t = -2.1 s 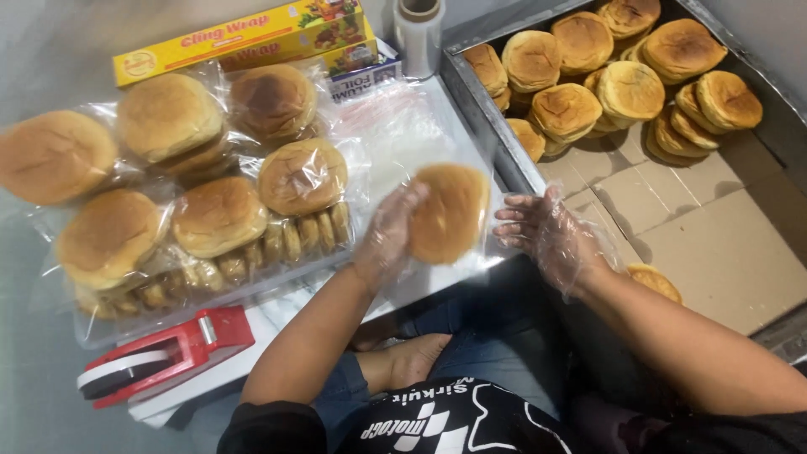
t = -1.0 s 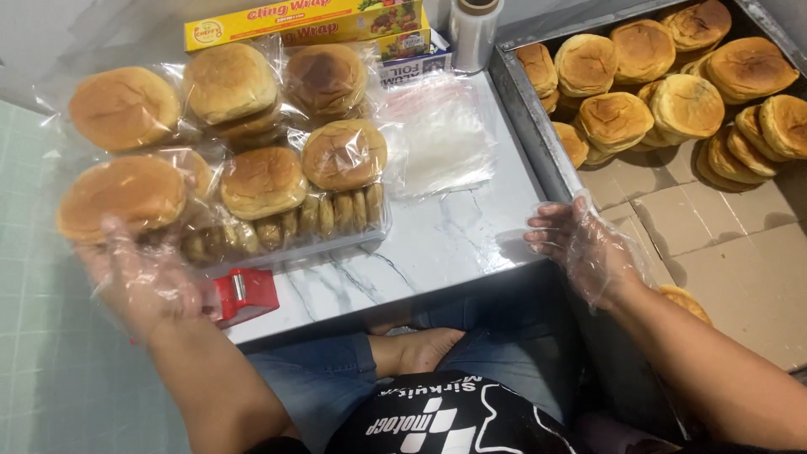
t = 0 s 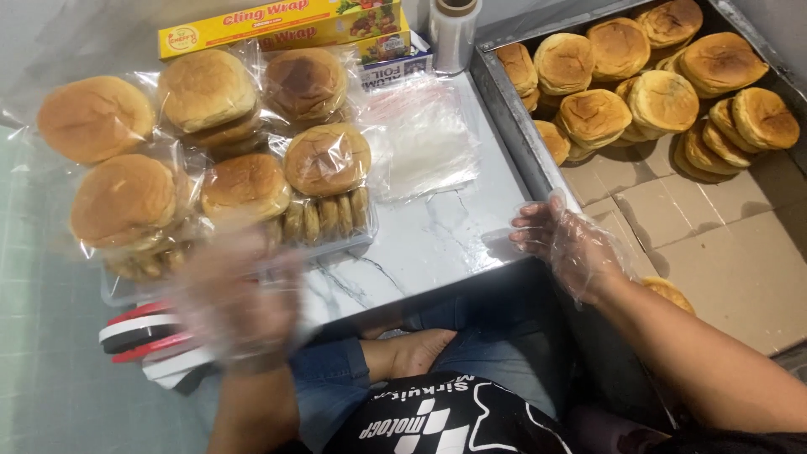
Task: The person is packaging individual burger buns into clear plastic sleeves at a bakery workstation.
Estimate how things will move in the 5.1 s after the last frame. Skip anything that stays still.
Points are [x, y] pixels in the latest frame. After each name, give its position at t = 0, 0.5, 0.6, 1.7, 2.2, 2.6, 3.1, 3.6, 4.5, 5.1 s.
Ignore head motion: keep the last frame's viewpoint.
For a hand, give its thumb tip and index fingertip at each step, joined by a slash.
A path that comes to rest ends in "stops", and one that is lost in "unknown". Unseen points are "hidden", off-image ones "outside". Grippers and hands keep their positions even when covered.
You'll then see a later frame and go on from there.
clear plastic sleeve: hidden hidden hidden hidden hidden hidden hidden [438, 152] [497, 222] [507, 269]
left hand: [284, 254]/[269, 251] [449, 171]/[438, 149] [452, 177]/[431, 153] [448, 175]/[432, 153] [438, 168]/[434, 160] [434, 178]/[432, 168] [431, 171]/[436, 161] [469, 179]/[459, 179] [474, 189]/[474, 168] [485, 207]/[491, 198]
right hand: [557, 196]/[525, 213] [551, 198]/[517, 214] [548, 199]/[517, 216] [551, 197]/[520, 215] [549, 199]/[518, 217] [550, 197]/[519, 217] [549, 198]/[519, 217] [558, 193]/[519, 207] [529, 222]/[533, 216] [528, 232]/[527, 221]

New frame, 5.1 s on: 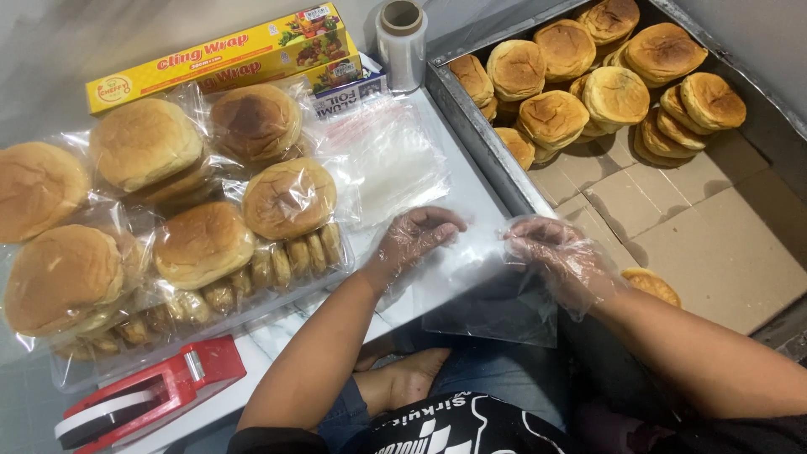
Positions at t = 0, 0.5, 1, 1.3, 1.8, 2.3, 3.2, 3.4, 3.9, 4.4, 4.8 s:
clear plastic sleeve: [489, 285] [480, 306] [482, 308] [500, 254] [490, 236] [484, 264] [471, 275] [472, 275] [479, 279] [483, 260] [474, 254]
left hand: [458, 225]/[462, 215] [460, 233]/[462, 237] [461, 226]/[465, 230] [437, 210]/[436, 176] [482, 312]/[479, 221] [501, 315]/[499, 215] [494, 259]/[502, 240] [483, 257]/[493, 248] [480, 272]/[481, 263] [488, 271]/[483, 258] [507, 302]/[529, 286]
right hand: [504, 244]/[502, 232] [506, 265]/[518, 264] [534, 244]/[512, 243] [549, 218]/[529, 219] [546, 211]/[550, 225] [494, 279]/[481, 248] [476, 271]/[470, 260] [485, 271]/[481, 254] [485, 271]/[484, 257] [475, 270]/[465, 235] [501, 268]/[503, 226]

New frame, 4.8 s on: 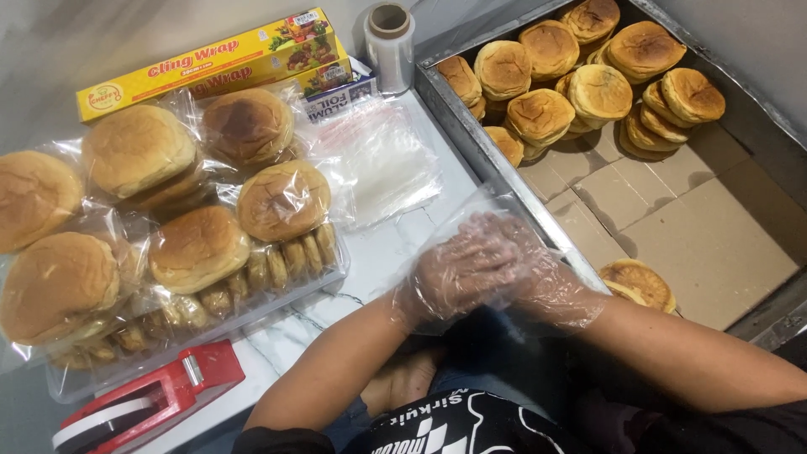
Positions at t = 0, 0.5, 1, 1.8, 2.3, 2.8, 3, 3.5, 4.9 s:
golden burger bun: [634, 286] [634, 286] [634, 286] [646, 296] [649, 291] [520, 244] [465, 246] [486, 249] [497, 245]
clear plastic sleeve: [467, 248] [478, 264] [457, 223] [430, 187] [427, 190] [426, 186] [427, 191] [456, 219] [486, 255]
left hand: [500, 293]/[521, 276] [507, 296]/[522, 285] [417, 213]/[426, 186] [399, 217]/[403, 190] [399, 206]/[403, 177] [402, 205]/[403, 179] [403, 205]/[408, 180] [425, 228]/[437, 204] [416, 201]/[458, 179]
right hand: [494, 262]/[495, 221] [461, 269]/[450, 227] [516, 250]/[505, 228] [651, 306]/[614, 282] [628, 283]/[630, 267] [562, 228]/[550, 209] [499, 245]/[497, 214] [526, 267]/[510, 265] [531, 281]/[511, 272]

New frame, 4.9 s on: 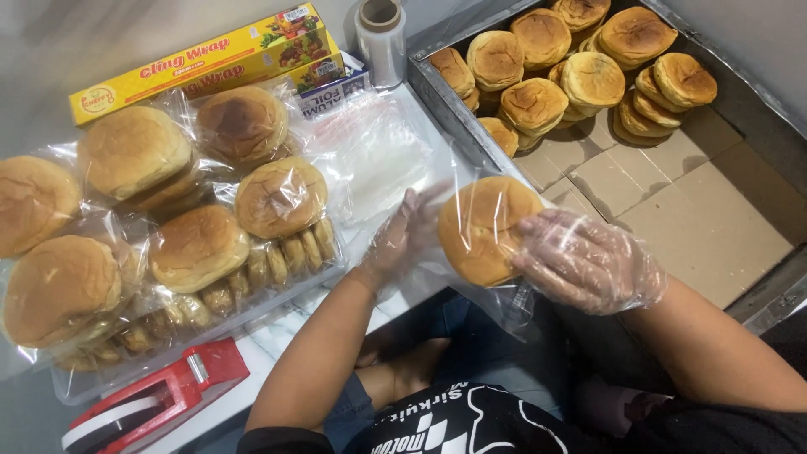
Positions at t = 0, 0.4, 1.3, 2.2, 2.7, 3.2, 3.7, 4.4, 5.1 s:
golden burger bun: [490, 231] [469, 230] [456, 216] [426, 189] [462, 202] [471, 232] [468, 223] [467, 221] [475, 232]
clear plastic sleeve: [483, 245] [479, 240] [475, 211] [444, 170] [480, 184] [467, 220] [462, 218] [466, 221] [473, 229]
left hand: [411, 193]/[453, 170] [443, 198]/[474, 206] [448, 204]/[455, 211] [418, 170]/[440, 190] [471, 178]/[445, 181] [443, 201]/[434, 177] [425, 188]/[430, 186] [431, 194]/[425, 200] [428, 207]/[414, 224]
right hand: [528, 268]/[508, 260] [521, 260]/[500, 252] [507, 221]/[515, 195] [511, 214]/[512, 172] [498, 214]/[495, 187] [498, 194]/[484, 184] [507, 197]/[486, 195] [517, 201]/[517, 203] [514, 209]/[520, 228]

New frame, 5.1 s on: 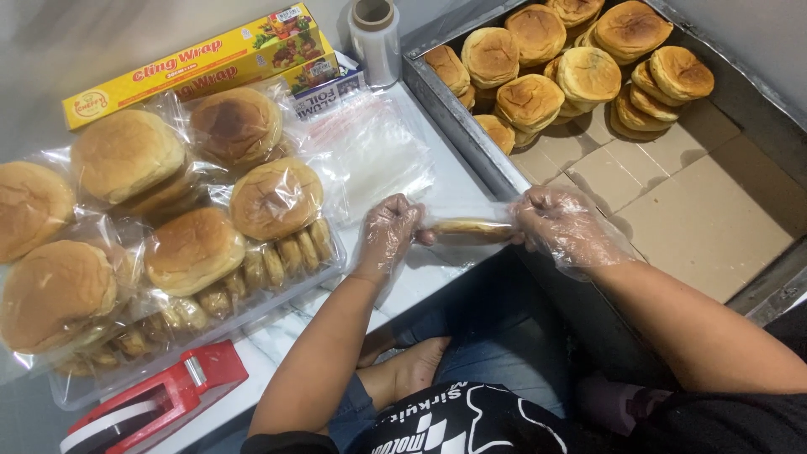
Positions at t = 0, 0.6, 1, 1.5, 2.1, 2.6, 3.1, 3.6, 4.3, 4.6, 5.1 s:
golden burger bun: [470, 230] [474, 240] [480, 223] [490, 201] [460, 226] [468, 242] [466, 243] [329, 226] [214, 244] [206, 236] [203, 225]
clear plastic sleeve: [469, 227] [469, 238] [434, 239] [481, 201] [460, 218] [470, 238] [471, 239] [329, 222] [213, 239] [207, 232] [201, 225]
left hand: [424, 205]/[411, 223] [434, 218]/[429, 232] [427, 218]/[420, 232] [429, 199]/[394, 156] [472, 213]/[454, 207] [455, 225]/[448, 211] [477, 234]/[467, 215] [275, 229]/[295, 217] [236, 280]/[184, 273] [238, 265]/[174, 289] [218, 272]/[192, 299]
right hand: [510, 206]/[517, 225] [508, 227]/[489, 209] [469, 262]/[443, 235] [494, 208]/[512, 152] [459, 220]/[456, 192] [494, 179]/[483, 194] [555, 155]/[528, 145] [532, 168]/[509, 161] [517, 174]/[498, 172] [514, 173]/[495, 179] [508, 178]/[494, 186]

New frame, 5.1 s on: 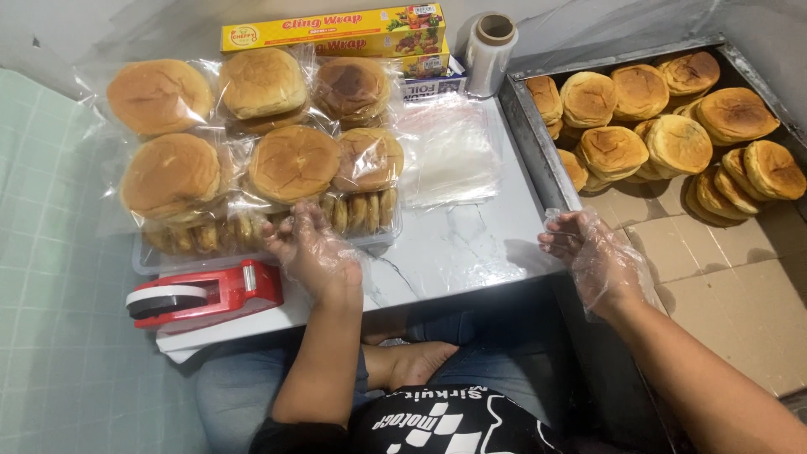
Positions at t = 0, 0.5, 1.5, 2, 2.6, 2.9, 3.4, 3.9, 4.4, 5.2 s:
clear plastic sleeve: hidden hidden hidden hidden hidden [456, 153] [462, 160] [540, 210] [533, 234] [517, 270]
left hand: [298, 207]/[269, 222] [460, 242]/[453, 236] [459, 190]/[449, 172] [461, 184]/[453, 171] [461, 177]/[454, 169] [460, 172]/[454, 168] [490, 187]/[479, 188] [514, 258]/[517, 198] [488, 197]/[489, 189] [492, 209]/[486, 212]
right hand: [575, 214]/[558, 218] [575, 218]/[555, 226] [572, 213]/[555, 222] [574, 212]/[556, 221] [572, 211]/[554, 221] [570, 211]/[554, 222] [598, 204]/[552, 206] [562, 219]/[566, 200] [548, 240]/[557, 217] [553, 254]/[549, 245]

